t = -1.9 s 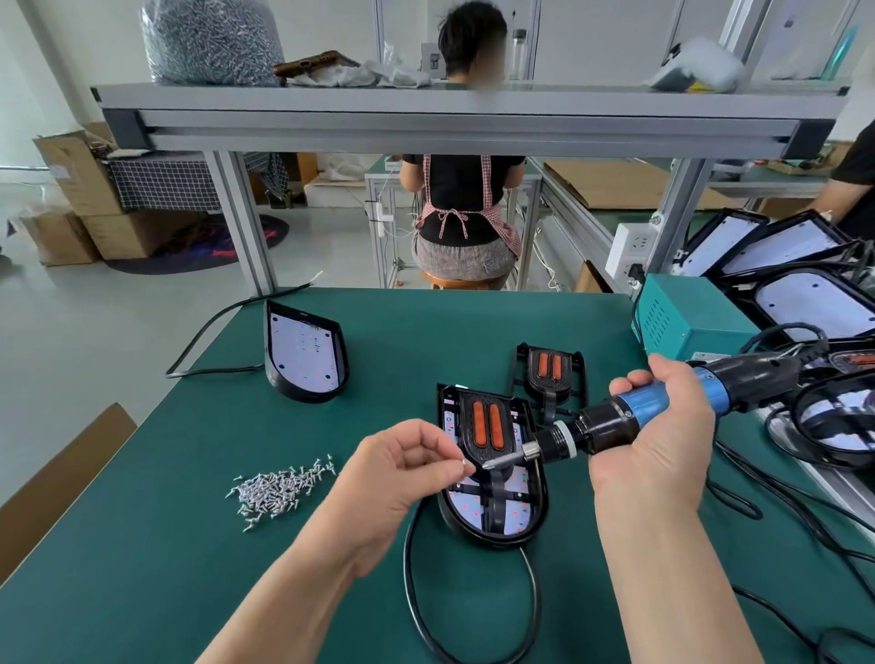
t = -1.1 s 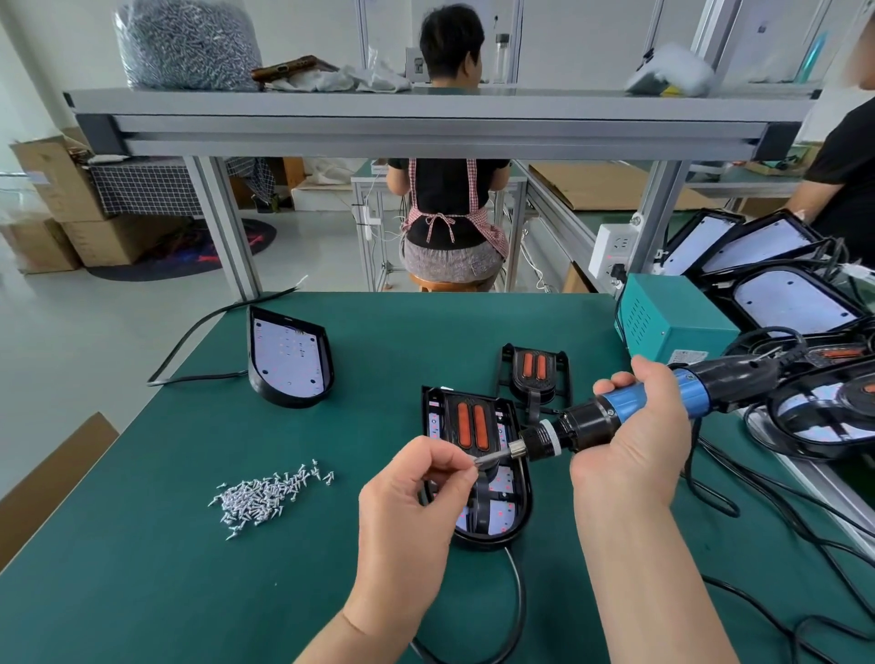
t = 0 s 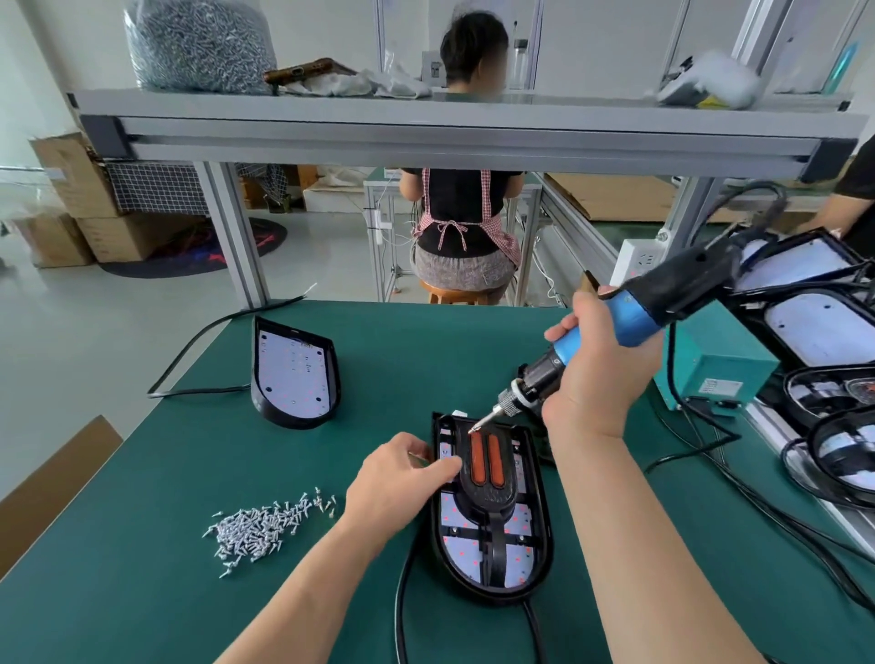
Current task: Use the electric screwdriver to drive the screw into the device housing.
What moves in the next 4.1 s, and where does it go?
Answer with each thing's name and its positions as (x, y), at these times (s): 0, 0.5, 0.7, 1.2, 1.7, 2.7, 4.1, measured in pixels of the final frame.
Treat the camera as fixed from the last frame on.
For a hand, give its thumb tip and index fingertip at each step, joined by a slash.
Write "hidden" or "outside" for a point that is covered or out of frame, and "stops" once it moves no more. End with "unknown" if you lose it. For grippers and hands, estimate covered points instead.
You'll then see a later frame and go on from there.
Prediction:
blue and black electric screwdriver: (608, 329) (532, 307) (527, 307) (519, 311) (505, 312) (523, 332) (691, 430)
small silver screw: (474, 429) (450, 425) (448, 425) (447, 427) (444, 431) hidden hidden
left hand: (459, 455)/(436, 454) (480, 453)/(447, 437) (478, 451)/(444, 434) (477, 455)/(453, 416) (471, 459)/(462, 434) (474, 458)/(460, 429) (470, 464)/(463, 438)
right hand: (577, 299)/(601, 302) (503, 296)/(524, 293) (498, 297)/(519, 297) (491, 301)/(509, 298) (473, 306)/(490, 302) (487, 319)/(509, 309) (670, 383)/(678, 404)

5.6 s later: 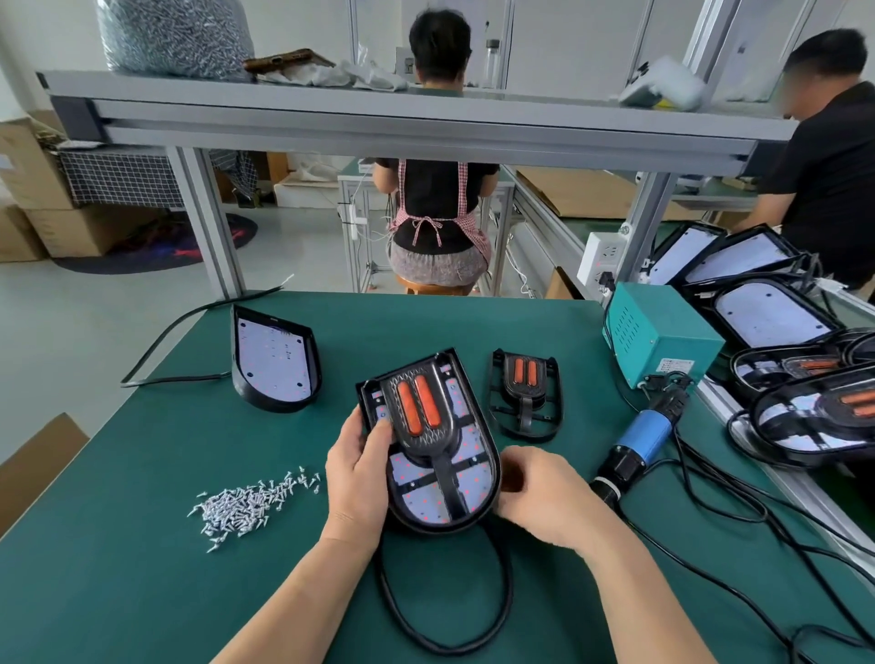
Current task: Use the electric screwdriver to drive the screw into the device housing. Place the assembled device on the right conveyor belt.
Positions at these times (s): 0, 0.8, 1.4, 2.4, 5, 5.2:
assembled black lamp housing with orange strips: (431, 441) (445, 459) (523, 408) (485, 410) hidden (771, 337)
left hand: (389, 420)/(404, 406) (387, 416)/(403, 399) (410, 452)/(403, 438) (448, 483)/(454, 474) unknown
right hand: (479, 495)/(493, 487) (474, 437)/(471, 427) (551, 409)/(540, 415) (510, 415)/(499, 414) unknown

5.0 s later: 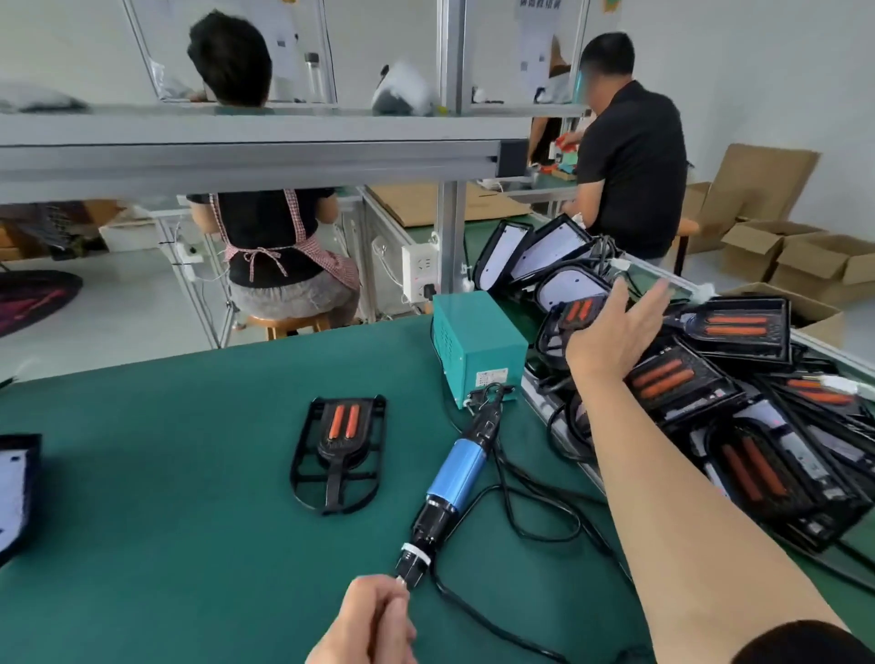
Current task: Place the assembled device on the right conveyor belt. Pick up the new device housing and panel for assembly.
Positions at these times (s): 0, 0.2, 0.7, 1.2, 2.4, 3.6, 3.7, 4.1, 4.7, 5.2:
black housing with white board and cable: (11, 496) (11, 496) (11, 496) (11, 496) (11, 496) (11, 496) (11, 496) outside (156, 487) (249, 504)
black frame panel with orange strips: (340, 449) (340, 449) (340, 449) (340, 449) (340, 449) (340, 449) (323, 463) (289, 478) (292, 471) (257, 448)

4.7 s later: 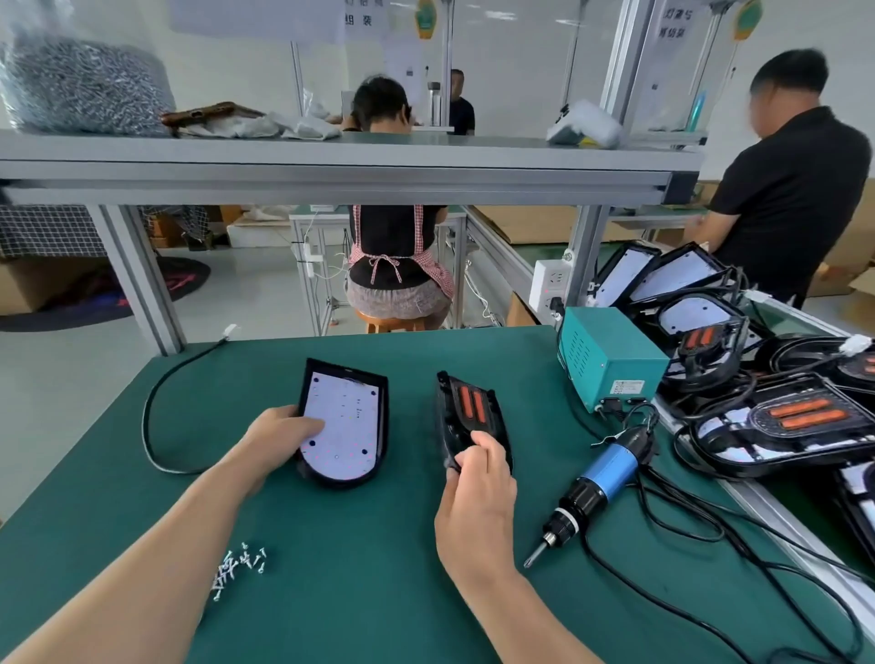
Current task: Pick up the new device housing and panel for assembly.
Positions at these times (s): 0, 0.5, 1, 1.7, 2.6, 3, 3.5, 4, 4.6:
black housing with white board and cable: (343, 423) (414, 451) (425, 456) (428, 458) (414, 474) (416, 477) (412, 478) (415, 480) (419, 502)
black frame panel with orange strips: (472, 424) (462, 398) (436, 430) (434, 448) (421, 462) (422, 463) (416, 464) (418, 468) (423, 491)
left hand: (322, 430)/(324, 429) (401, 460)/(397, 424) (386, 439)/(378, 417) (392, 432)/(382, 421) (413, 446)/(382, 410) (408, 435)/(374, 406) (401, 437)/(368, 407) (404, 441)/(374, 417) (398, 439)/(387, 440)
right hand: (459, 468)/(454, 468) (449, 458)/(449, 460) (426, 501)/(432, 490) (418, 503)/(424, 506) (433, 439)/(449, 417) (432, 432)/(439, 420) (429, 436)/(436, 425) (431, 440)/(430, 414) (434, 461)/(438, 434)

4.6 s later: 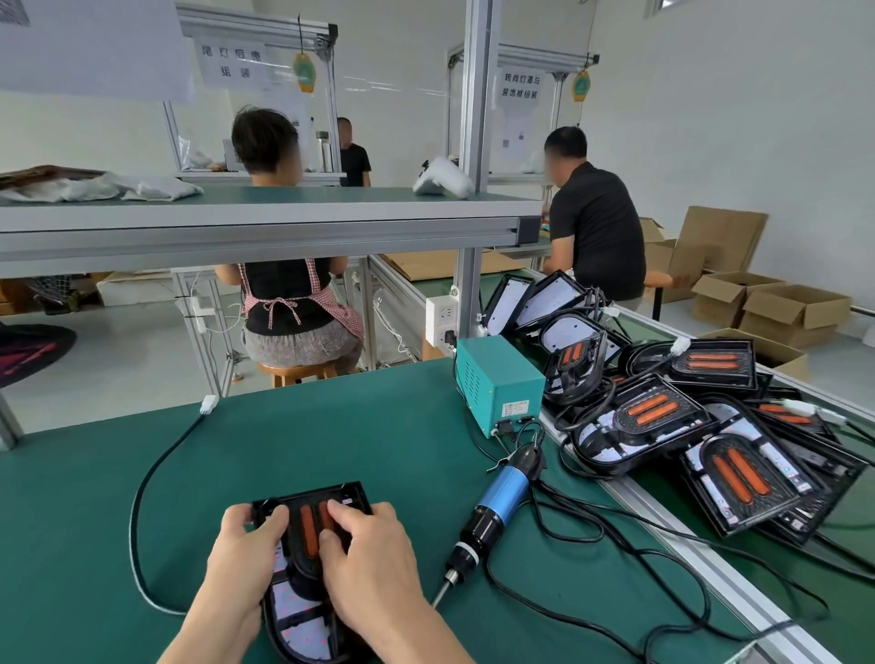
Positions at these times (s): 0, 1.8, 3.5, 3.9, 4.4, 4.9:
black housing with white board and cable: (317, 572) hidden hidden (309, 571) (269, 597) (266, 594)
black frame panel with orange strips: (319, 559) hidden hidden (296, 558) (247, 588) (246, 585)

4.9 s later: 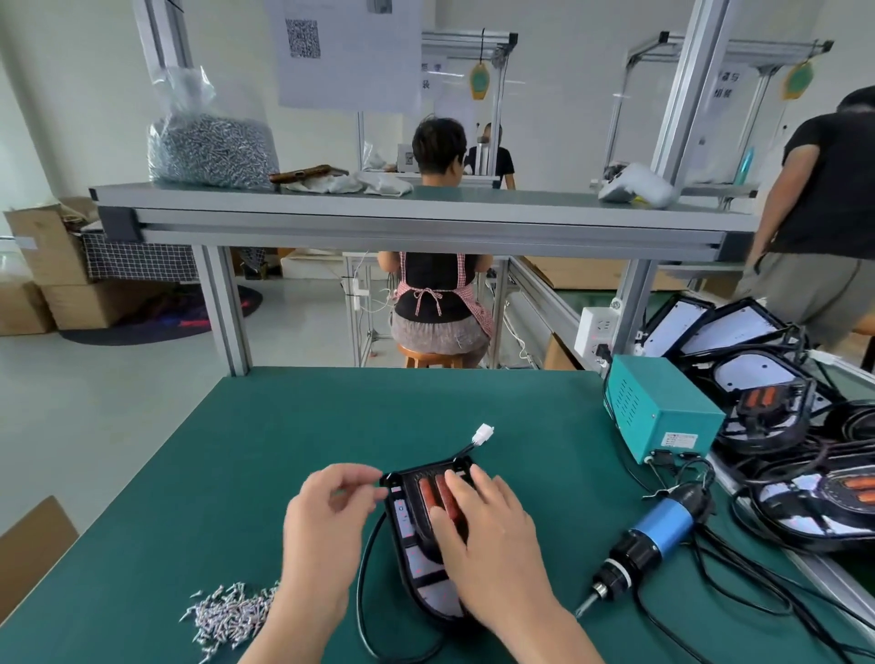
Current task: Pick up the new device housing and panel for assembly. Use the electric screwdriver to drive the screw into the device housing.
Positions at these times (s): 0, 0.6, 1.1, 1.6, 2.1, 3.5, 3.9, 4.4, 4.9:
blue and black electric screwdriver: (662, 527) (657, 526) (690, 525) (641, 479) (592, 481) (613, 426) (602, 435) (599, 438) (595, 443)
small silver screw: (381, 489) (430, 472) (428, 475) (440, 480) (442, 488) (460, 504) stops
left hand: (360, 493)/(376, 480) (432, 486)/(439, 461) (428, 482)/(430, 468) (438, 491)/(444, 477) (439, 496)/(446, 484) (473, 521)/(480, 518) (458, 523)/(462, 517) (451, 522)/(455, 518) (443, 513)/(449, 509)
right hand: (437, 500)/(448, 461) (613, 517)/(684, 527) (662, 506)/(669, 537) (631, 444)/(626, 450) (602, 433)/(566, 454) (588, 382)/(601, 386) (579, 393)/(594, 401) (575, 395)/(590, 404) (578, 400)/(595, 409)

